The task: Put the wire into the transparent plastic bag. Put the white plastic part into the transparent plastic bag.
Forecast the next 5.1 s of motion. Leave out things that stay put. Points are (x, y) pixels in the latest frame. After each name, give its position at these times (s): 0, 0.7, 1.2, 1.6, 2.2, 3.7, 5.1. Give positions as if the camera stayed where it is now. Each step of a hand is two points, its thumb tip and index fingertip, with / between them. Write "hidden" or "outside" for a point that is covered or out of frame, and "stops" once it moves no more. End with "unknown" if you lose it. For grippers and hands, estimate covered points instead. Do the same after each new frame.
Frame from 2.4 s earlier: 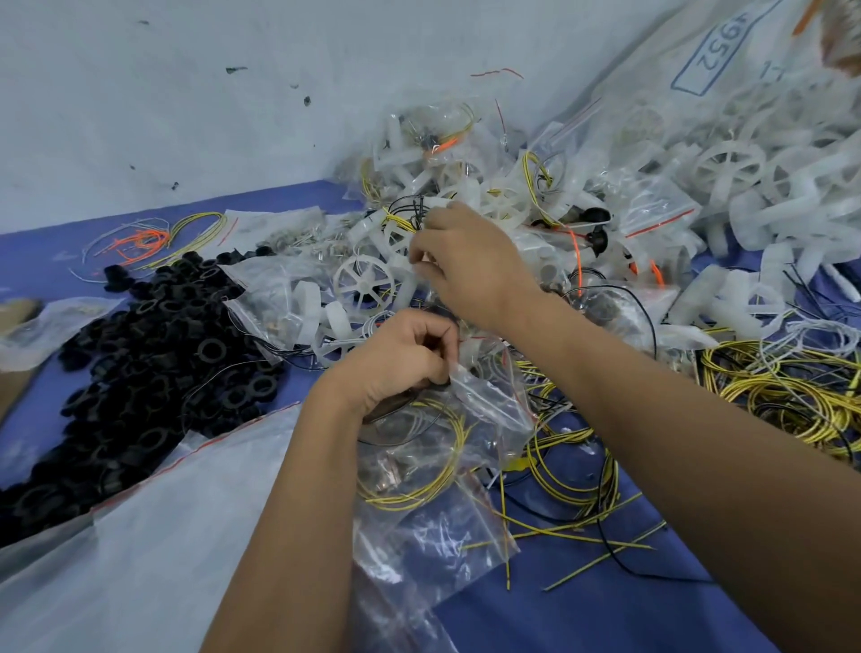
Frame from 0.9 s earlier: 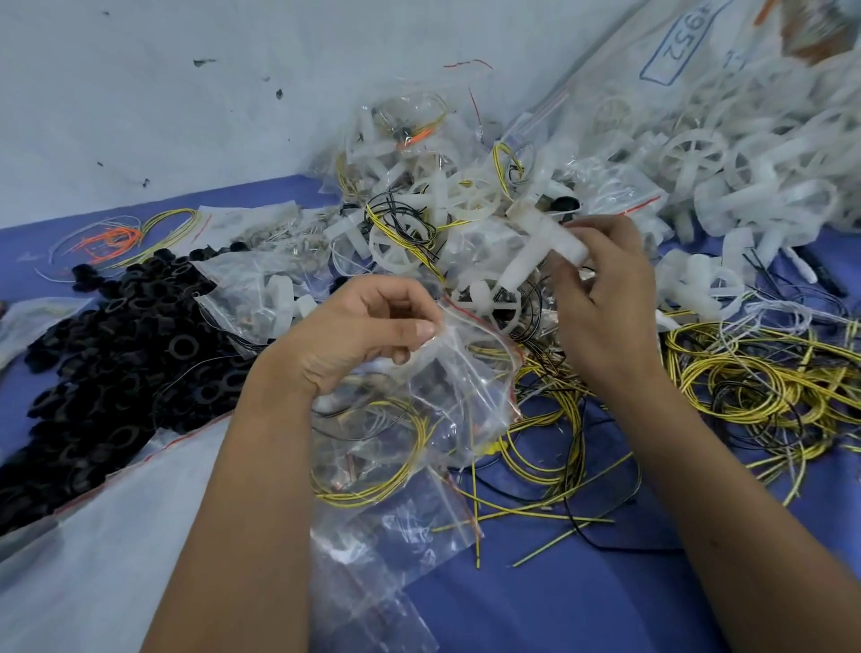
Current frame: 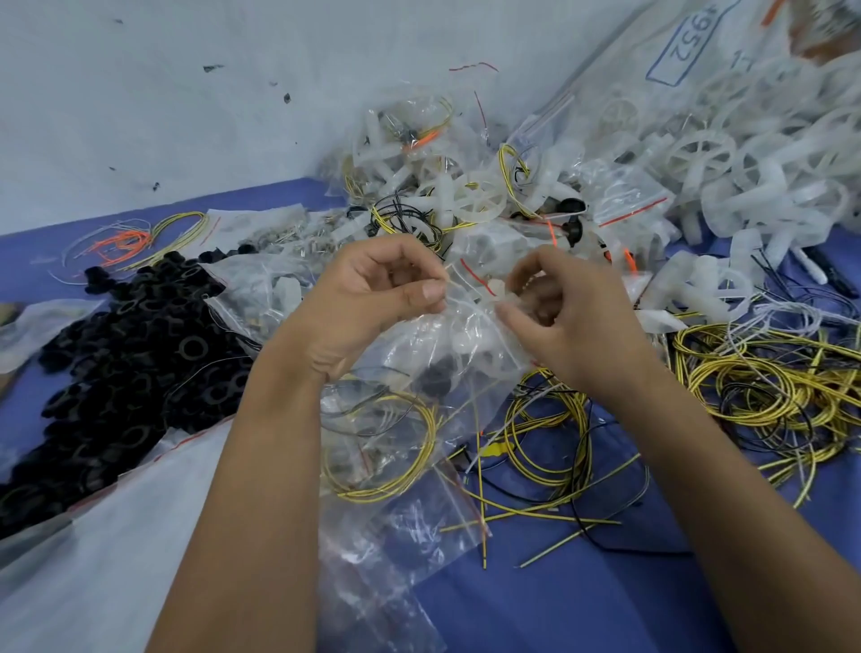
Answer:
clear zip bag with red seal: (417, 390) (407, 386) (428, 419) (431, 401) (423, 402) (410, 401) (450, 400)
white plastic wheel with stem: (478, 337) (400, 363) (408, 398) (414, 389) (422, 374) (371, 381) (395, 417)
left hand: (442, 294)/(443, 283) (459, 271)/(460, 259) (505, 300)/(508, 292) (498, 263)/(502, 256) (435, 234)/(455, 282) (444, 286)/(450, 268) (442, 335)/(444, 281)
right hand: (498, 307)/(510, 302) (432, 368)/(432, 351) (435, 367)/(427, 373) (404, 410)/(391, 401) (466, 316)/(478, 248) (477, 325)/(484, 315) (550, 255)/(540, 276)

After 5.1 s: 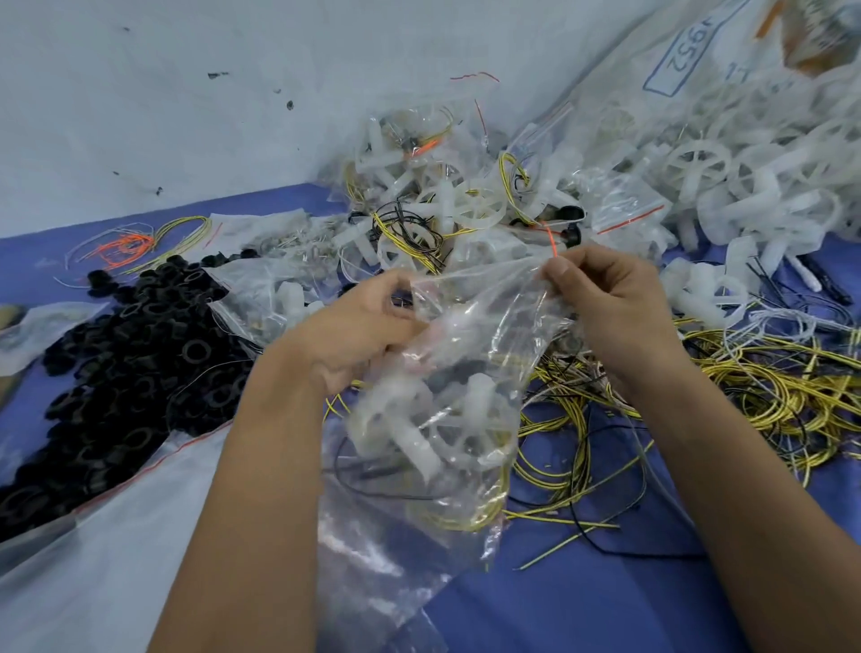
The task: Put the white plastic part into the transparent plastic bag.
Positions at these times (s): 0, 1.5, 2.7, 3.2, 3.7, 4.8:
clear zip bag with red seal: (451, 404) (450, 427) (450, 419) stops
left hand: (444, 340)/(445, 287) (505, 300)/(500, 294) (472, 300)/(467, 301) (467, 301)/(467, 301) (453, 303)/(455, 299) (429, 303)/(431, 303)
right hand: (549, 261)/(539, 282) (507, 296)/(536, 270) (513, 289)/(512, 295) (502, 299)/(503, 309) (511, 292)/(509, 295) (509, 294)/(507, 297)

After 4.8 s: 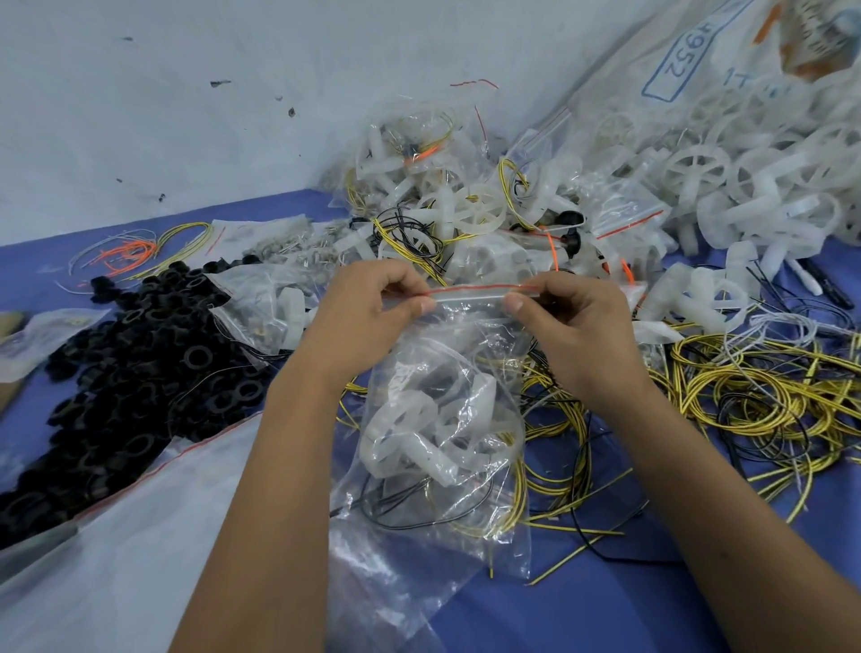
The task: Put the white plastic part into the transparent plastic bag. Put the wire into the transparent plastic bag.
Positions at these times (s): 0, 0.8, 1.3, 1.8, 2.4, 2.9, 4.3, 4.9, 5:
clear zip bag with red seal: (448, 424) (449, 418) (448, 414) (442, 385) (427, 62) (423, 141) (413, 154) stops
white plastic wheel with stem: (404, 438) (406, 436) (407, 434) (398, 413) hidden hidden hidden hidden hidden
clear zip bag with red seal: (383, 568) (383, 568) (383, 568) (383, 568) (383, 568) (368, 468) (407, 470) (421, 451) (423, 448)
left hand: (429, 308)/(431, 309) (394, 295)/(395, 290) (381, 284)/(377, 288) (422, 237)/(429, 283) (392, 73)/(362, 100) (363, 135)/(363, 147) (411, 340)/(410, 337) (460, 339)/(475, 331) (459, 342)/(468, 332)
right hand: (509, 299)/(507, 303) (519, 289)/(519, 292) (523, 279)/(516, 286) (451, 370)/(451, 349) (447, 54)/(453, 58) (340, 451)/(388, 432) (443, 388)/(460, 402) (459, 349)/(478, 327) (462, 341)/(486, 330)

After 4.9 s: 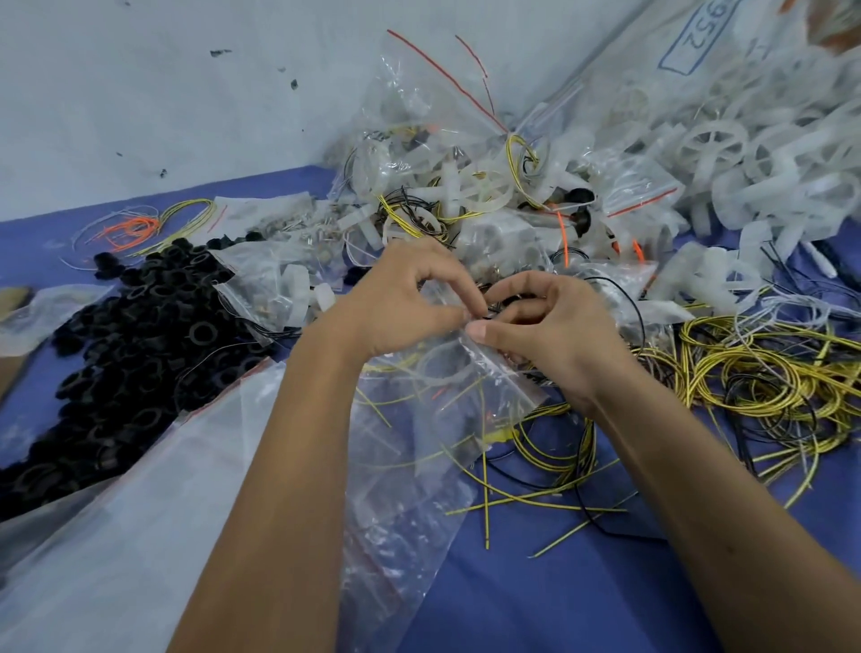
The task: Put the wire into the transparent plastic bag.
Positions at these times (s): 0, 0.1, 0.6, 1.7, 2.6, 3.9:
clear zip bag with red seal: (430, 424) (431, 421) (437, 402) (391, 406) (382, 408) (403, 417)
black rubber ring: hidden hidden hidden (505, 283) (389, 427) (408, 421)
left hand: (467, 318)/(482, 310) (465, 321)/(475, 310) (457, 342)/(445, 318) (393, 346)/(399, 324) (409, 340)/(422, 328) (432, 329)/(424, 330)
right hand: (466, 327)/(485, 306) (469, 319)/(494, 308) (501, 300)/(521, 295) (510, 272)/(507, 282) (469, 336)/(486, 324) (489, 308)/(497, 318)

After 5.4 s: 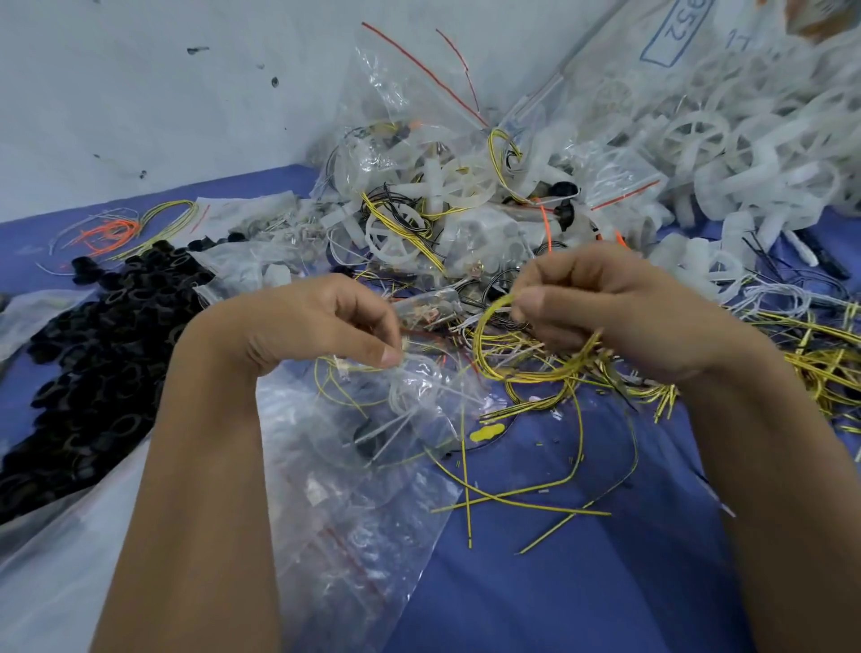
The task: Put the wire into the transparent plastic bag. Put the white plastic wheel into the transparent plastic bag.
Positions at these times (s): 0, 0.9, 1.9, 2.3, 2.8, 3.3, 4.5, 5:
clear zip bag with red seal: (390, 424) (404, 420) (404, 420) (404, 420) (398, 429) (406, 410) (372, 396) (361, 443)
black rubber ring: (369, 439) (380, 446) (380, 446) (380, 446) (381, 445) (402, 437) hidden (338, 457)
small white wire coil: (420, 390) (417, 387) (417, 387) (417, 387) (417, 386) (426, 378) (374, 395) (365, 449)
yellow wire coil: (531, 339) (505, 263) (426, 231) (507, 217) (496, 292) (478, 327) (359, 400) (342, 464)
left hand: (400, 363)/(398, 364) (471, 285)/(460, 252) (405, 256)/(404, 260) (474, 254)/(471, 240) (416, 331)/(439, 329) (446, 333)/(456, 322) (448, 340)/(444, 311) (408, 356)/(405, 341)
right hand: (518, 302)/(526, 327) (552, 230)/(532, 246) (571, 220)/(599, 192) (542, 230)/(526, 248) (526, 267)/(525, 301) (501, 293)/(512, 334) (429, 357)/(443, 375) (427, 365)/(412, 378)

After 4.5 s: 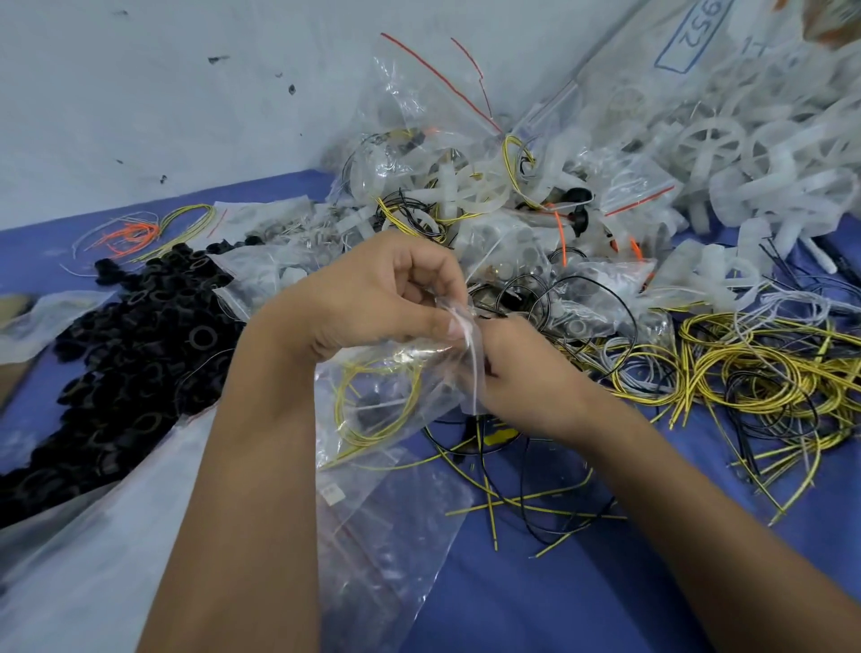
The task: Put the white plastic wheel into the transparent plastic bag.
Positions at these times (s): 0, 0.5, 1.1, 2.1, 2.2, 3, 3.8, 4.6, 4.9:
clear zip bag with red seal: (390, 397) (379, 444) (374, 429) (382, 459) (382, 460) (371, 456) (361, 443) (492, 381) (525, 383)
black rubber ring: hidden (355, 457) (344, 447) (333, 471) (332, 470) (329, 473) (323, 472) (440, 405) (461, 402)
small white wire coil: (390, 397) (380, 450) (371, 442) (378, 473) (378, 474) (371, 475) (367, 470) (466, 413) (488, 413)
yellow wire coil: (377, 401) (360, 464) (356, 456) (350, 490) (351, 490) (343, 494) (342, 492) (452, 419) (474, 419)
left hand: (465, 343)/(461, 315) (425, 359)/(421, 344) (430, 326)/(421, 321) (422, 363)/(413, 365) (423, 363)/(411, 365) (411, 341)/(370, 360) (391, 333)/(360, 358) (529, 271)/(520, 278) (554, 282)/(554, 284)
right hand: (443, 360)/(458, 379) (442, 368)/(427, 381) (447, 326)/(421, 379) (431, 348)/(464, 386) (461, 322)/(472, 350) (442, 305)/(436, 284) (470, 298)/(456, 307) (650, 244)/(648, 242) (688, 214)/(679, 209)

